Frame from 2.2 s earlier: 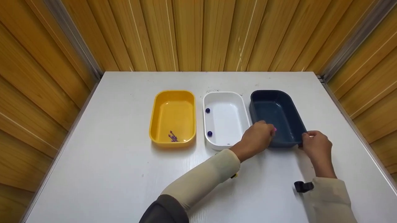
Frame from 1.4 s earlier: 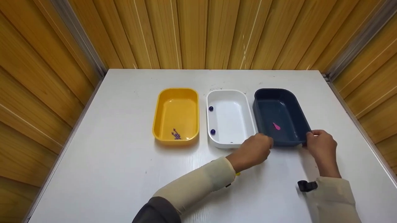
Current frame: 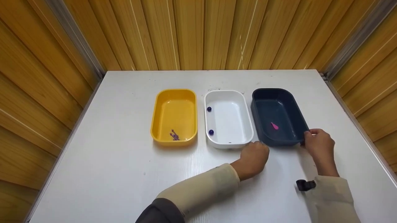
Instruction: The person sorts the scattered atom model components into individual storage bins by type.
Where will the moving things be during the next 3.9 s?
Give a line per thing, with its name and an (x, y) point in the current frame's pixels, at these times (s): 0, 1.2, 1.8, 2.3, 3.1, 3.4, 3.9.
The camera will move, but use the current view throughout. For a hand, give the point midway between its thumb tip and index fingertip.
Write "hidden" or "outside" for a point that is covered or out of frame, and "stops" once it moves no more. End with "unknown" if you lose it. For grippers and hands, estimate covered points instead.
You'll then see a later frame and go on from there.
left hand: (264, 156) (277, 136) (276, 135) (273, 138) (258, 153) (250, 160) (237, 167)

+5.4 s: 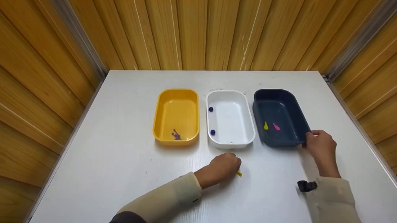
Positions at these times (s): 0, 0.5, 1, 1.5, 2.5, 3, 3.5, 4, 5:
yellow teardrop model piece: (239, 173) (245, 170) (256, 162) (264, 155) (273, 142) (279, 138) (284, 139) (281, 139) (273, 139)
left hand: (237, 171) (243, 169) (255, 161) (263, 156) (272, 143) (278, 139) (283, 139) (278, 137) (263, 152)

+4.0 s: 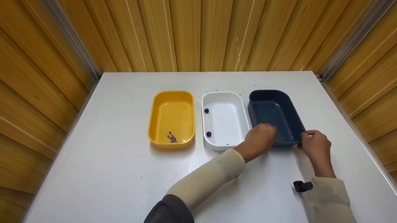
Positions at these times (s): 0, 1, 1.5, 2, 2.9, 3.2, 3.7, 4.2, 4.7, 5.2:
left hand: (274, 138) (259, 153) (241, 160) (223, 173) (213, 178) (213, 180) (221, 176) (230, 172) (242, 164) (256, 155)

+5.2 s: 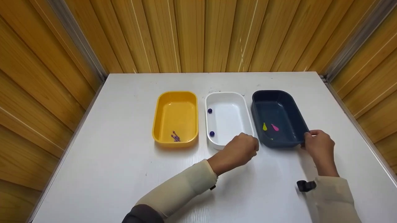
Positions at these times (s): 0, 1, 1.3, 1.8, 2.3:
left hand: (259, 154) (271, 138) (275, 133) (278, 132) (274, 130)

